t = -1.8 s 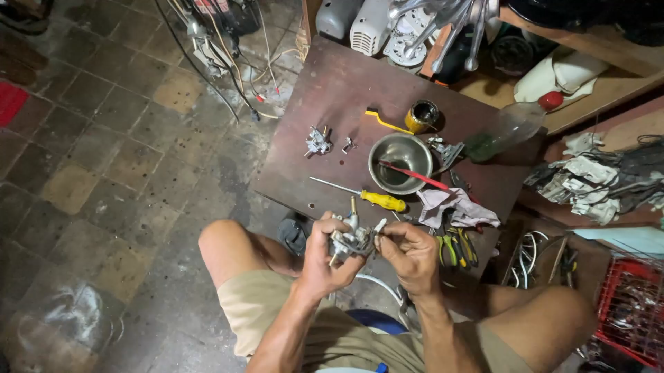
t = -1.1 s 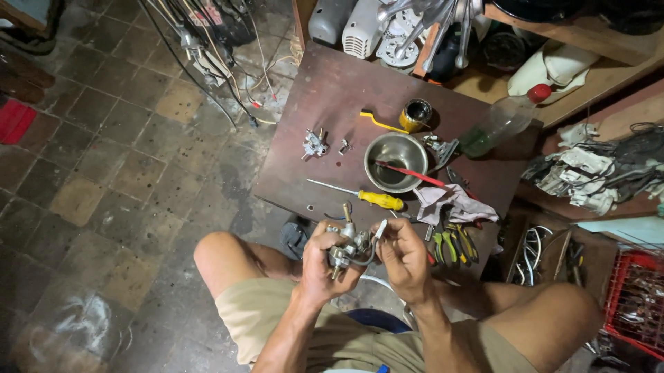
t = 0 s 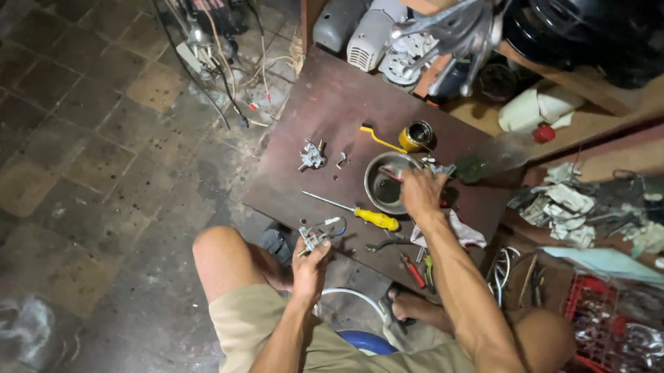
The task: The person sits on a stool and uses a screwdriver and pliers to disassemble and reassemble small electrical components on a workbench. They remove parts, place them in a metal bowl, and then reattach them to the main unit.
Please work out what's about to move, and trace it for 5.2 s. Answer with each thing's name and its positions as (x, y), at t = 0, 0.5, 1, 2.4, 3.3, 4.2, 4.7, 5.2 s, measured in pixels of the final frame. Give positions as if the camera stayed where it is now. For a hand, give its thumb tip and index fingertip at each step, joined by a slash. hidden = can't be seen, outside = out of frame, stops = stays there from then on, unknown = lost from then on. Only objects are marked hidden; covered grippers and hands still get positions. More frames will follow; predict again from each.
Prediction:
metal valve assembly with wire: (313, 237) (314, 233) (330, 230) (339, 243) (351, 241) (343, 245) (328, 238) (331, 237)
red-handled screwdriver: (411, 268) (411, 268) (411, 268) (411, 268) (411, 268) (411, 268) (401, 246) (402, 255)
left hand: (328, 242)/(319, 237) (327, 236)/(319, 229) (342, 246)/(336, 227) (355, 250)/(342, 236) (363, 253)/(348, 236) (358, 251)/(345, 235) (339, 245)/(321, 233) (352, 247)/(328, 230)
right hand: (405, 194)/(405, 180) (389, 188)/(388, 185) (382, 207)/(381, 206) (355, 248)/(360, 246) (369, 245)/(374, 246) (365, 240)/(367, 262) (402, 256)/(400, 248) (403, 262)/(400, 255)

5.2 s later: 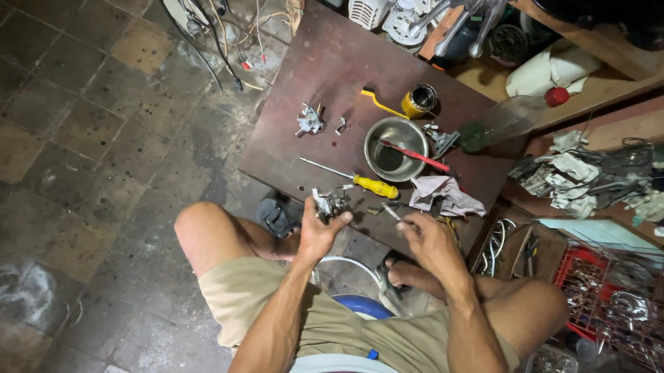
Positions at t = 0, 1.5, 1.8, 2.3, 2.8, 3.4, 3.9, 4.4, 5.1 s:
red-handled screwdriver: (403, 223) (381, 226) (380, 226) (379, 226) (378, 229) (385, 222) (384, 222) (383, 223) (378, 227)
left hand: (351, 214)/(327, 197) (357, 220)/(336, 201) (355, 219)/(336, 200) (357, 222)/(336, 202) (354, 221)/(335, 202) (349, 218)/(327, 201) (354, 223)/(330, 203) stops
right hand: (403, 229)/(400, 222) (371, 231)/(376, 227) (371, 229)/(374, 229) (369, 235)/(373, 225) (362, 231)/(368, 226) (371, 222)/(376, 221) (369, 227)/(372, 222) (374, 225)/(379, 228) (369, 227)/(368, 228)

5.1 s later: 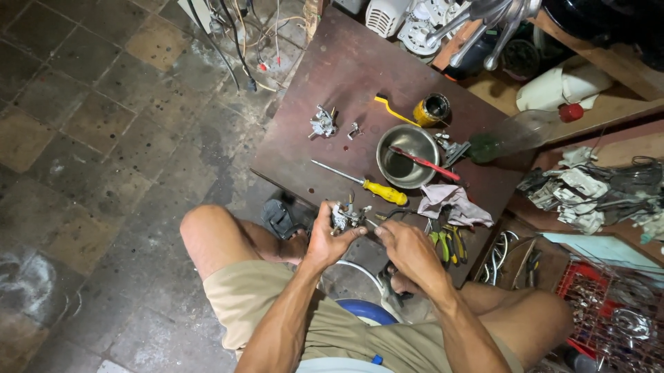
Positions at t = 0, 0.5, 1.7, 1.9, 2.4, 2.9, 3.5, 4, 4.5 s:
metal valve assembly with wire: (348, 217) (346, 217) (349, 225) (352, 228) (331, 206) (342, 209) (355, 214) (379, 205) (402, 221)
red-handled screwdriver: (388, 232) (387, 233) (385, 236) (389, 240) (420, 222) stops
pale pink rag: (453, 205) (453, 205) (453, 205) (453, 205) (453, 205) (453, 205) (462, 204) (467, 215) (467, 215)
red-handled pliers: hidden hidden hidden hidden hidden hidden (467, 190) (475, 197) (480, 203)
left hand: (367, 229)/(346, 211) (366, 231)/(345, 213) (366, 232)/(347, 216) (370, 235)/(349, 218) (305, 208)/(325, 199) (337, 214)/(322, 201) (359, 224)/(337, 199) (387, 218)/(374, 180) (406, 238)/(376, 184)
right hand: (380, 232)/(379, 233) (378, 235)/(381, 236) (378, 236)/(381, 246) (384, 237)/(383, 246) (389, 222)/(389, 222) (433, 214)/(434, 209) (467, 213)/(467, 214) (469, 220)/(485, 208) (409, 228)/(411, 205)

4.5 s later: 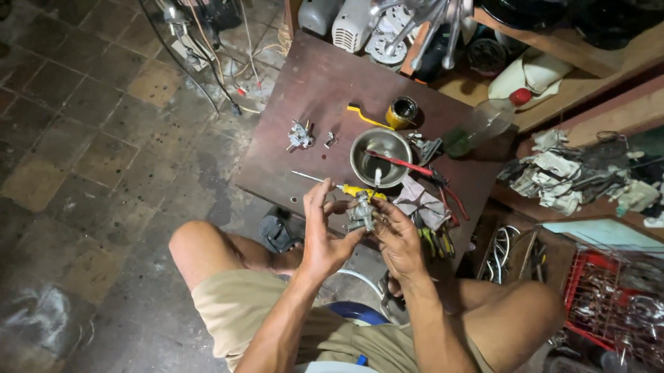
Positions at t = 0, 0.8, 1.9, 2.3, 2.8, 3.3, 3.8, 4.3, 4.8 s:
metal valve assembly with wire: (362, 213) (359, 213) (343, 219) (306, 231) (303, 225) (310, 229) (306, 230) (301, 227) (297, 228)
pale pink rag: (422, 202) (422, 202) (422, 202) (431, 200) (416, 192) (479, 164) (450, 167) stops
steel bowl: (381, 157) (381, 157) (381, 157) (381, 157) (381, 157) (381, 157) (381, 157) (386, 121) (410, 103)
red toothbrush: (398, 162) (398, 162) (398, 162) (398, 162) (398, 162) (398, 162) (398, 162) (406, 125) (433, 109)
left hand: (365, 228)/(326, 178) (368, 229)/(320, 179) (350, 225)/(338, 197) (309, 234)/(304, 223) (303, 226)/(301, 215) (307, 226)/(306, 216) (305, 228)/(304, 219) (301, 226)/(298, 218) (296, 226)/(295, 217)
right hand: (373, 220)/(375, 199) (377, 217)/(378, 209) (365, 222)/(359, 220) (389, 184)/(389, 187) (423, 213)/(429, 189) (496, 178)/(499, 169) (396, 183)/(400, 182) (406, 144)/(413, 146) (432, 129)/(440, 134)

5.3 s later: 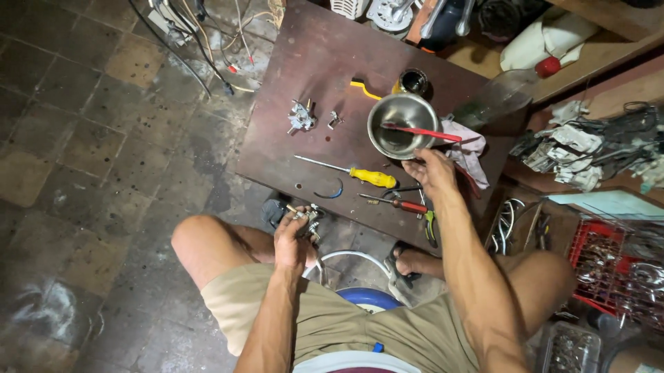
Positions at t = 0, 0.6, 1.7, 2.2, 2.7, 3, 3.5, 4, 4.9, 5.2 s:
red-handled screwdriver: (402, 204) (402, 204) (451, 175) (448, 176) (448, 176) (448, 176) (448, 176) (448, 176) (448, 176) hidden
steel bowl: (403, 126) (374, 130) stops
red toothbrush: (421, 132) (392, 130) stops
bunch of green and yellow pliers: (431, 223) (431, 223) (431, 223) (440, 209) (445, 207) (452, 203) (465, 206) (507, 201) (441, 188) (438, 191)
left hand: (307, 216)/(303, 207) (296, 215)/(295, 206) (296, 217)/(296, 209) (293, 218)/(293, 211) (297, 218)/(296, 211) (301, 217)/(298, 208) stops
right hand: (414, 148)/(421, 151) (384, 157)/(394, 160) (452, 189)/(454, 179) (423, 229)/(451, 207) (432, 223)/(456, 206) (435, 213)/(462, 197) (465, 213)/(476, 204) (504, 211)/(516, 201) (438, 202)/(452, 181) (433, 206)/(454, 175)

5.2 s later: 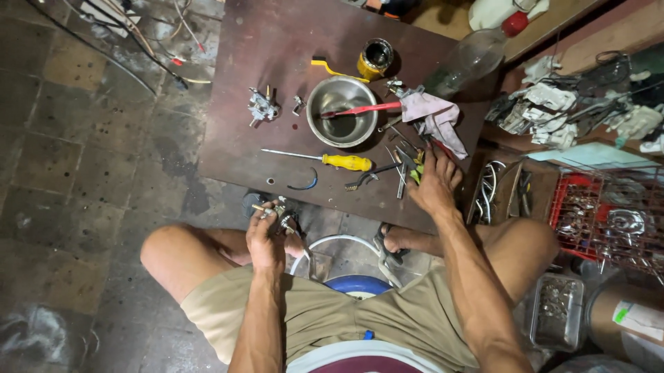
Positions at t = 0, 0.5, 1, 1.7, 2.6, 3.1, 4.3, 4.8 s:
metal valve assembly with wire: (278, 214) (276, 217) (272, 217) (281, 214) (283, 214) (290, 209) (312, 219) (318, 219)
yellow-handled screwdriver: (333, 161) (332, 159) (461, 147) (459, 122) (451, 135) stops
left hand: (273, 213)/(269, 204) (270, 215)/(266, 205) (267, 216)/(263, 206) (276, 213)/(272, 204) (290, 216)/(279, 202) (305, 218)/(282, 195) (331, 222)/(302, 197) (331, 225)/(307, 198)
right hand: (411, 184)/(429, 149) (353, 173)/(348, 156) (448, 175)/(454, 156) (456, 138)/(464, 134) (361, 172)/(365, 168) (368, 171)/(366, 168) (327, 223)/(325, 215) (330, 225)/(327, 222)

